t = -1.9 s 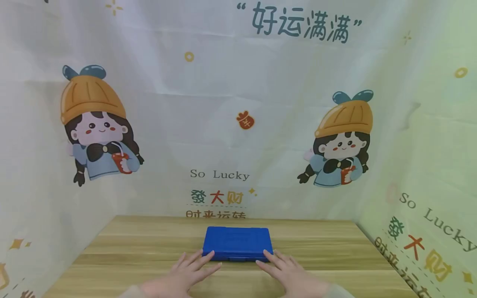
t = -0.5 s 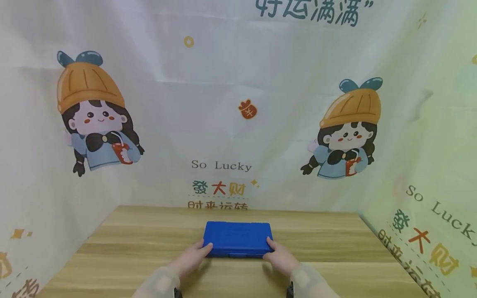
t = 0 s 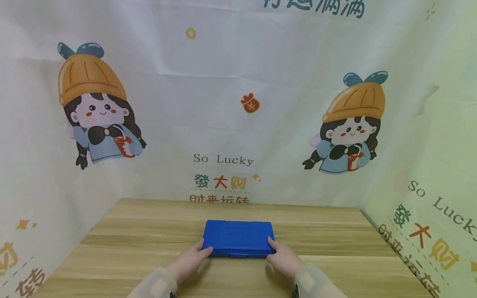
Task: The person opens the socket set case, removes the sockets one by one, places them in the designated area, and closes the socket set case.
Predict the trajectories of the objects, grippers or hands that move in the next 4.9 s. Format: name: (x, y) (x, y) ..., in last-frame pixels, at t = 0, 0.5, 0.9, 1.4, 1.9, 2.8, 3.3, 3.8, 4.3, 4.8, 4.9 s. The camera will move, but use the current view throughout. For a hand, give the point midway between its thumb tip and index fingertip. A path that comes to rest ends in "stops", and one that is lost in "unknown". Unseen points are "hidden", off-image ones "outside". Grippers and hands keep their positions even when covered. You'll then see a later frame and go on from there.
blue plastic socket set case: (238, 238) (238, 244) (238, 247) (238, 250) stops
left hand: (205, 235) (203, 241) (202, 245) (201, 246) (219, 248) stops
right hand: (260, 240) (261, 245) (261, 248) (261, 250) (262, 250) (234, 258) (238, 254) (236, 258) stops

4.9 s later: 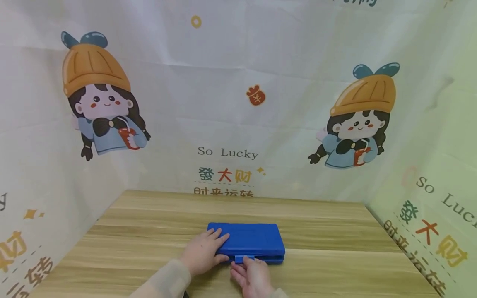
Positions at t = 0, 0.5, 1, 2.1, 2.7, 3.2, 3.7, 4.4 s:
left hand: (224, 240) (224, 238) (225, 239) (224, 240) (220, 239) (216, 255) (216, 258) (217, 265)
right hand: (244, 251) (232, 261) (251, 236) (251, 241) (252, 233) (252, 223) (253, 211) (252, 204)

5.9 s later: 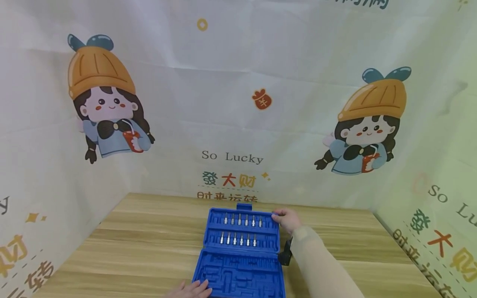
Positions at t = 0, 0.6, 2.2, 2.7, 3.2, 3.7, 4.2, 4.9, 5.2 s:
right hand: (265, 209) (267, 223) (268, 224) (264, 240) (263, 244) (264, 245) (255, 225) (250, 223) (250, 224)

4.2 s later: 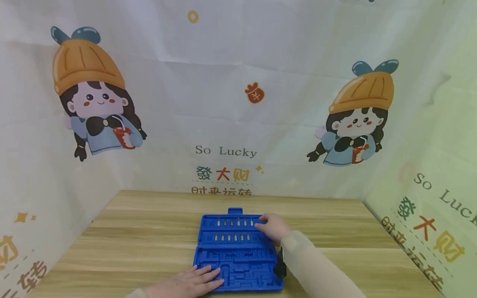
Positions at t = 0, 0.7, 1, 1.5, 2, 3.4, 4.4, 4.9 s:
small silver bit socket: (252, 223) (251, 222) (251, 222) (251, 222) (251, 221) (276, 216) (280, 223) (280, 224)
right hand: (250, 218) (245, 216) (245, 217) (244, 217) (245, 217) (268, 213) (270, 220) (270, 220)

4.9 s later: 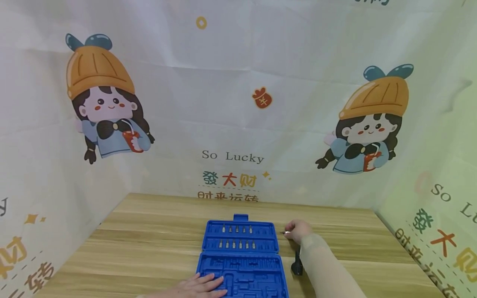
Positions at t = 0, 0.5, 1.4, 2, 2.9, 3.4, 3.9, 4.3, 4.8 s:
small silver bit socket: (250, 230) (250, 230) (250, 230) (251, 229) (250, 228) (259, 218) (277, 222) (288, 232) (286, 232)
right hand: (277, 228) (276, 223) (246, 225) (245, 224) (245, 223) (250, 216) (270, 218) (279, 227) (281, 229)

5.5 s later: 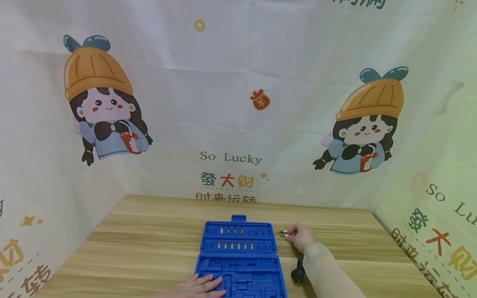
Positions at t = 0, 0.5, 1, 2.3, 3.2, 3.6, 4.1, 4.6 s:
small silver bit socket: (242, 231) (242, 231) (242, 231) (241, 230) (242, 229) (242, 228) (243, 224) (248, 221)
right hand: (279, 230) (279, 230) (272, 219) (236, 225) (236, 224) (235, 224) (238, 219) (241, 218)

